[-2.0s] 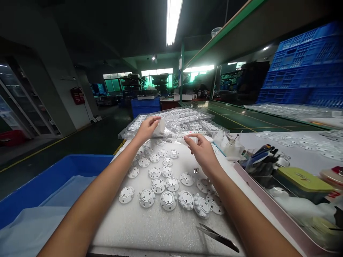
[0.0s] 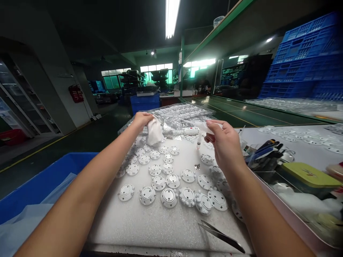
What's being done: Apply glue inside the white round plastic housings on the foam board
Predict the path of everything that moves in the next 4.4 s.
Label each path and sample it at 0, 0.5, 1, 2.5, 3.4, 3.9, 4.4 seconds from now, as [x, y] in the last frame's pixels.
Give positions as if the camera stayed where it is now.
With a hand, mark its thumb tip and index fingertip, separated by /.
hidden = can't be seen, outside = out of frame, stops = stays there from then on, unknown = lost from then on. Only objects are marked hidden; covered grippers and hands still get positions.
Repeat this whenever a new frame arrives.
translucent glue bottle: [207, 127] [227, 118] hidden [263, 193] stops
white wiping cloth: [155, 133] [166, 130] [163, 125] stops
white round plastic housing: [203, 203] [203, 203] [203, 203] [222, 202] [235, 198] stops
left hand: [154, 114]/[152, 114] [167, 131]/[171, 128] [181, 150]/[185, 150] [192, 141]/[191, 140] [199, 137]/[198, 136] [189, 138]/[188, 137] [187, 140]/[186, 137]
right hand: [208, 121]/[209, 122] [229, 115]/[238, 117] unknown

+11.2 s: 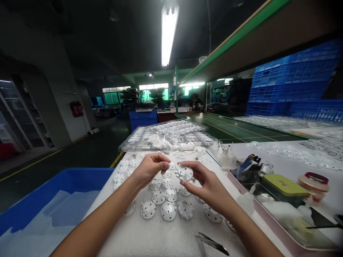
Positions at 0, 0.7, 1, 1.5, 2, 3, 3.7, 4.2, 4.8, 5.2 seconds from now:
translucent glue bottle: [247, 202] [247, 202] [247, 202] [247, 202] [247, 202] [203, 170] [195, 174] [210, 185] [227, 198] [226, 196]
white round plastic housing: [184, 173] [178, 175] [180, 177] [176, 176] [176, 177] [173, 177] [174, 179] [174, 179] [174, 181] [175, 183]
left hand: [171, 162]/[169, 161] [178, 175]/[173, 176] [179, 177]/[174, 180] [176, 181]/[179, 175] [178, 180]/[175, 175] [175, 175]/[172, 174] [177, 178]/[173, 176] [177, 178]/[173, 176] [178, 180]/[174, 179] [180, 183]/[175, 181]
right hand: [184, 180]/[182, 165] [174, 180]/[177, 173] [175, 184]/[178, 177] [174, 177]/[175, 173] [251, 210]/[275, 208] [200, 165]/[208, 160] [196, 170]/[203, 166] unknown

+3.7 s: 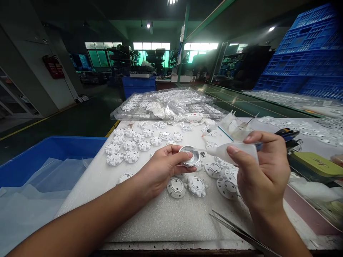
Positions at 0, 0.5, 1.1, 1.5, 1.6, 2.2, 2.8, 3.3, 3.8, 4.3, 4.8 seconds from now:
translucent glue bottle: [236, 153] [252, 168] [269, 183] [274, 182] stops
white round plastic housing: [189, 156] [188, 155] [188, 158] [189, 160] [190, 159] [196, 167] [197, 168] [195, 166] [198, 160] [187, 149] [170, 133]
thin black applicator stick: outside outside outside outside outside [244, 165] hidden hidden hidden hidden hidden
left hand: [193, 154]/[187, 152] [193, 154]/[186, 152] [195, 157]/[188, 155] [197, 161]/[190, 158] [197, 160]/[189, 157] [202, 165]/[194, 162] [202, 166]/[196, 163] [202, 166]/[195, 163] [195, 163]/[201, 160] [191, 156]/[195, 140] [177, 142]/[177, 112]

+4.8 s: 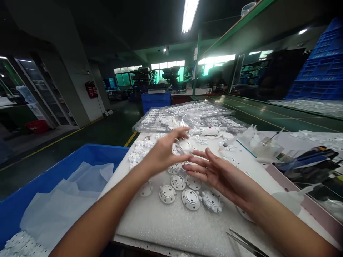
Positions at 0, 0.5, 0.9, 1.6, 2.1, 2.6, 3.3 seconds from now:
white round plastic housing: [184, 146] [160, 164] [163, 166] hidden hidden [167, 170] [167, 170]
white round plastic housing: [174, 168] [174, 168] [174, 168] [174, 168] [180, 168] [209, 154] outside
left hand: [190, 155]/[189, 129] [162, 173]/[167, 159] [166, 178]/[171, 163] [173, 172]/[182, 164] [186, 177]/[184, 164] [191, 146]/[191, 137] [198, 153]/[196, 146]
right hand: [202, 151]/[193, 150] [211, 149]/[205, 149] [213, 149]/[211, 149] [216, 149]/[214, 150] [212, 151]/[210, 153] [210, 149]/[204, 153] outside

